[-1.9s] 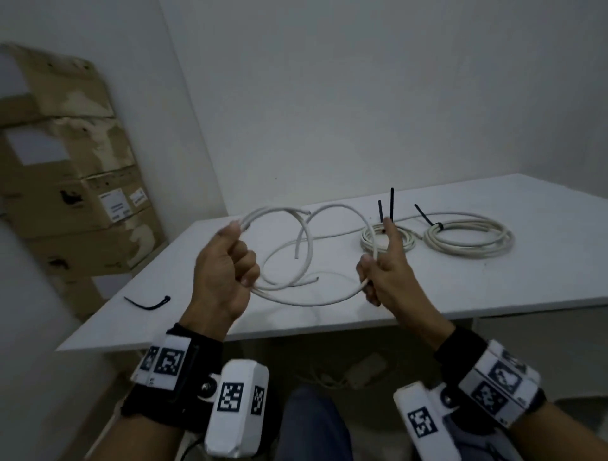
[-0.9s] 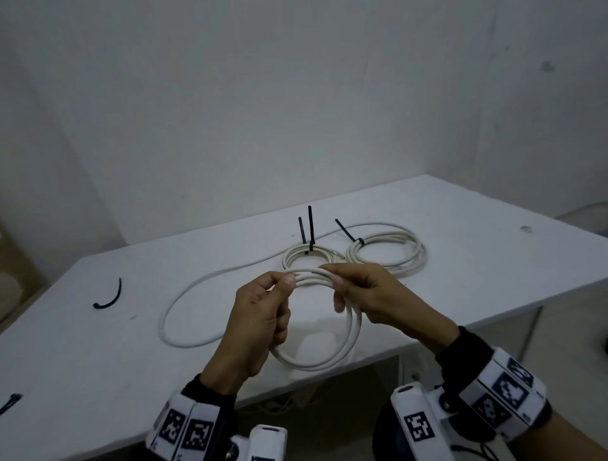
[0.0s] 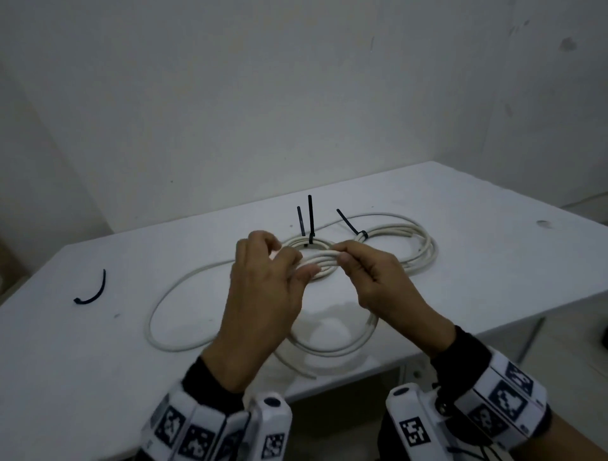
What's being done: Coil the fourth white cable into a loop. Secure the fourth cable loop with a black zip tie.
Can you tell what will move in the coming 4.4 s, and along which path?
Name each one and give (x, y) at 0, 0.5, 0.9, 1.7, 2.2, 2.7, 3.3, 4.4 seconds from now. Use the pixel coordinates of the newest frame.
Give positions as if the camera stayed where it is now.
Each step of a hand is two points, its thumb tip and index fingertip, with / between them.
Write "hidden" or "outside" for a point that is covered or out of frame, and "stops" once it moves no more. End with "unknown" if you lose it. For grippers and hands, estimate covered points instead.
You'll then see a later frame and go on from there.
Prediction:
white cable: (329, 306) (300, 243) (289, 238) (276, 269) (142, 331) outside outside (220, 292)
black zip tie: outside outside outside outside outside outside outside (234, 294)
left hand: (311, 261)/(296, 261) (257, 197)/(256, 215) (234, 214)/(229, 235) (231, 240)/(225, 259) (87, 293)/(61, 316) outside outside (203, 231)/(184, 257)
right hand: (337, 254)/(322, 254) (355, 212)/(352, 207) (326, 280)/(326, 278) (332, 280)/(320, 267) (204, 283)/(202, 277) outside outside (244, 331)/(240, 329)

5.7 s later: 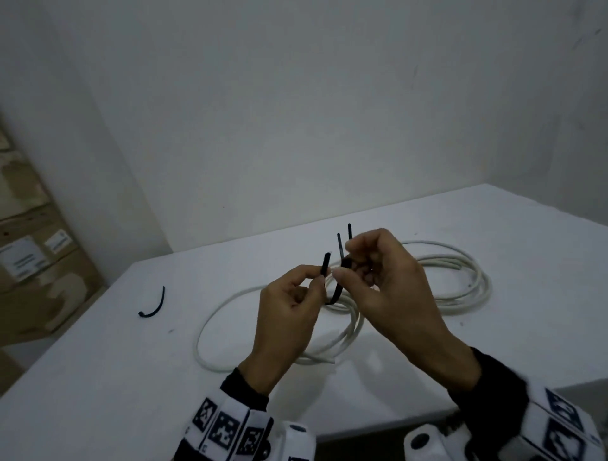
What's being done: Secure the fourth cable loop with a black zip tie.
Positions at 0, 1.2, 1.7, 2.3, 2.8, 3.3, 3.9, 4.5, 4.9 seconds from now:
white cable: (328, 331) (327, 316) (340, 319) (348, 315) (358, 331) (371, 355) (345, 312) (354, 292) (348, 278)
black zip tie: (333, 285) (334, 302) (349, 302) (356, 280) (379, 254) (376, 273) (314, 225) (361, 223) (357, 222)
left hand: (319, 276)/(331, 278) (319, 290)/(323, 291) (341, 290)/(350, 289) (385, 270)/(373, 261) (375, 288)/(365, 295) (381, 295)/(400, 300) (335, 260)/(350, 265) (363, 324)/(372, 324) (354, 295)/(355, 308)
right hand: (334, 272)/(342, 255) (338, 280)/(332, 286) (352, 269)/(339, 277) (361, 256)/(371, 266) (391, 207)/(406, 221) (376, 211)/(392, 221) (371, 287)/(367, 278) (381, 302)/(373, 286) (367, 290)/(370, 278)

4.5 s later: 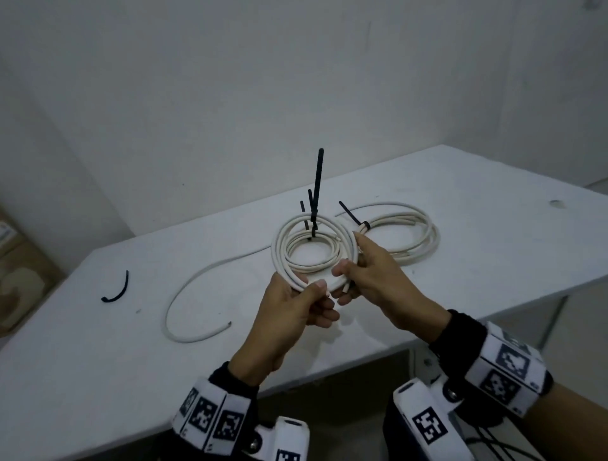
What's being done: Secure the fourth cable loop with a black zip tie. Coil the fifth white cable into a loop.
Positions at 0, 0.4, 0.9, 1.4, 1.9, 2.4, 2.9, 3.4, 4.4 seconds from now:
white cable: (314, 253) (309, 241) stops
white cable: (258, 250) (258, 250) (258, 250) (258, 250) (205, 266) (186, 192) (273, 98) (392, 18) (283, 161)
black zip tie: (317, 185) (315, 186) (308, 203) stops
left hand: (320, 279)/(330, 279) (313, 255)/(316, 267) (313, 247)/(293, 262) (281, 249)/(269, 261) (181, 306)/(169, 305) (156, 212)/(155, 216) (224, 171)/(232, 181) (318, 90)/(321, 137) (131, 126)/(156, 156)
right hand: (336, 258)/(330, 243) (325, 248)/(328, 237) (321, 245)/(325, 243) (313, 234)/(321, 228) (208, 295)/(219, 293) (180, 223)/(189, 229) (323, 17)/(317, 10) outside (401, 226)/(402, 267)

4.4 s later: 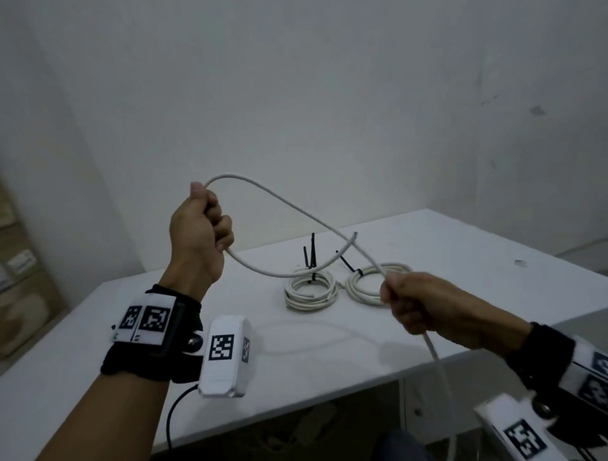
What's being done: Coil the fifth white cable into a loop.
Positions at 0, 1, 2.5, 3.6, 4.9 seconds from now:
white cable: (302, 213) (263, 302) (243, 273) (253, 278) (185, 252)
left hand: (195, 182)/(212, 203) (246, 262)/(253, 271) (189, 220)/(199, 246) (219, 245)/(229, 249) (136, 223)/(136, 229)
right hand: (385, 266)/(385, 297) (333, 280)/(340, 272) (264, 223)/(271, 243) (266, 232)/(269, 249) (233, 294)/(231, 292)

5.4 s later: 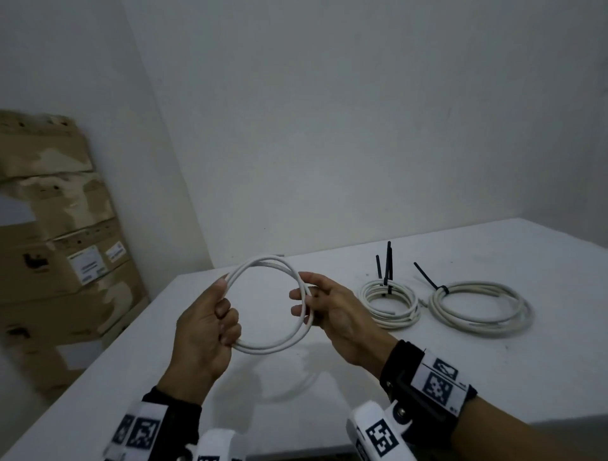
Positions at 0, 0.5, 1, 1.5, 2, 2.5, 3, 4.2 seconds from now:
white cable: (268, 305) (303, 312) (313, 321) (319, 336) (326, 317) (329, 295) (334, 299) (342, 303)
left hand: (224, 282)/(225, 289) (260, 291)/(270, 291) (274, 291)/(287, 294) (289, 294)/(299, 299) (296, 283)/(293, 283) (278, 292)/(301, 302) (290, 294)/(302, 298) (310, 314)/(317, 315)
right hand: (307, 300)/(295, 279) (323, 269)/(320, 279) (335, 289)/(326, 290) (313, 306)/(325, 299) (322, 271)/(328, 279) (332, 251)/(338, 262) (337, 256)/(344, 265) (340, 258)/(347, 267)

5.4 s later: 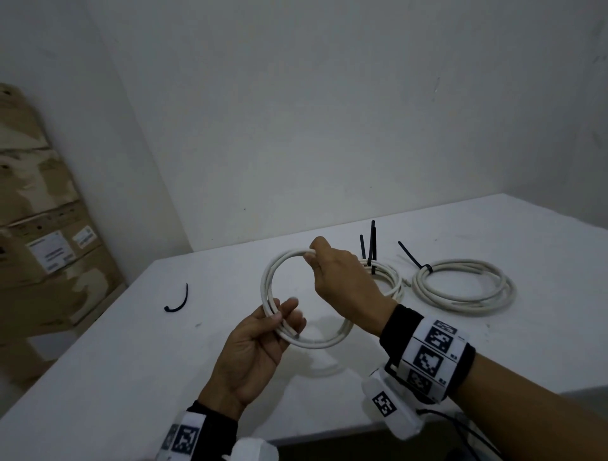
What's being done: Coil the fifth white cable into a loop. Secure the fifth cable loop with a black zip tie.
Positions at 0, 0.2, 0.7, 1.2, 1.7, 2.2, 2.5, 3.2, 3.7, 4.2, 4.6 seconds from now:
white cable: (307, 298) (303, 306) (288, 312) (268, 328) (200, 340) (121, 327) (113, 323) (227, 305) (415, 305) (427, 322) (419, 267)
black zip tie: (181, 304) (181, 304) (181, 304) (181, 304) (181, 304) (181, 304) (169, 308) (295, 287) (401, 253) (426, 259) (412, 253)
left hand: (285, 325)/(289, 304) (269, 315)/(277, 311) (264, 314)/(264, 296) (237, 278)/(261, 290) (182, 287)/(171, 300) (111, 280)/(99, 291) (105, 280)/(92, 291) (212, 256)/(199, 267) (398, 244)/(398, 254) (430, 240)/(441, 233) (407, 251)/(425, 240)
right hand: (305, 252)/(314, 260) (307, 258)/(314, 266) (291, 262)/(301, 273) (271, 277)/(280, 288) (226, 295)/(228, 302) (196, 292)/(194, 297) (173, 307)/(181, 312) (298, 278)/(308, 286) (431, 269)/(436, 275) (467, 253)/(477, 273) (442, 250)/(452, 270)

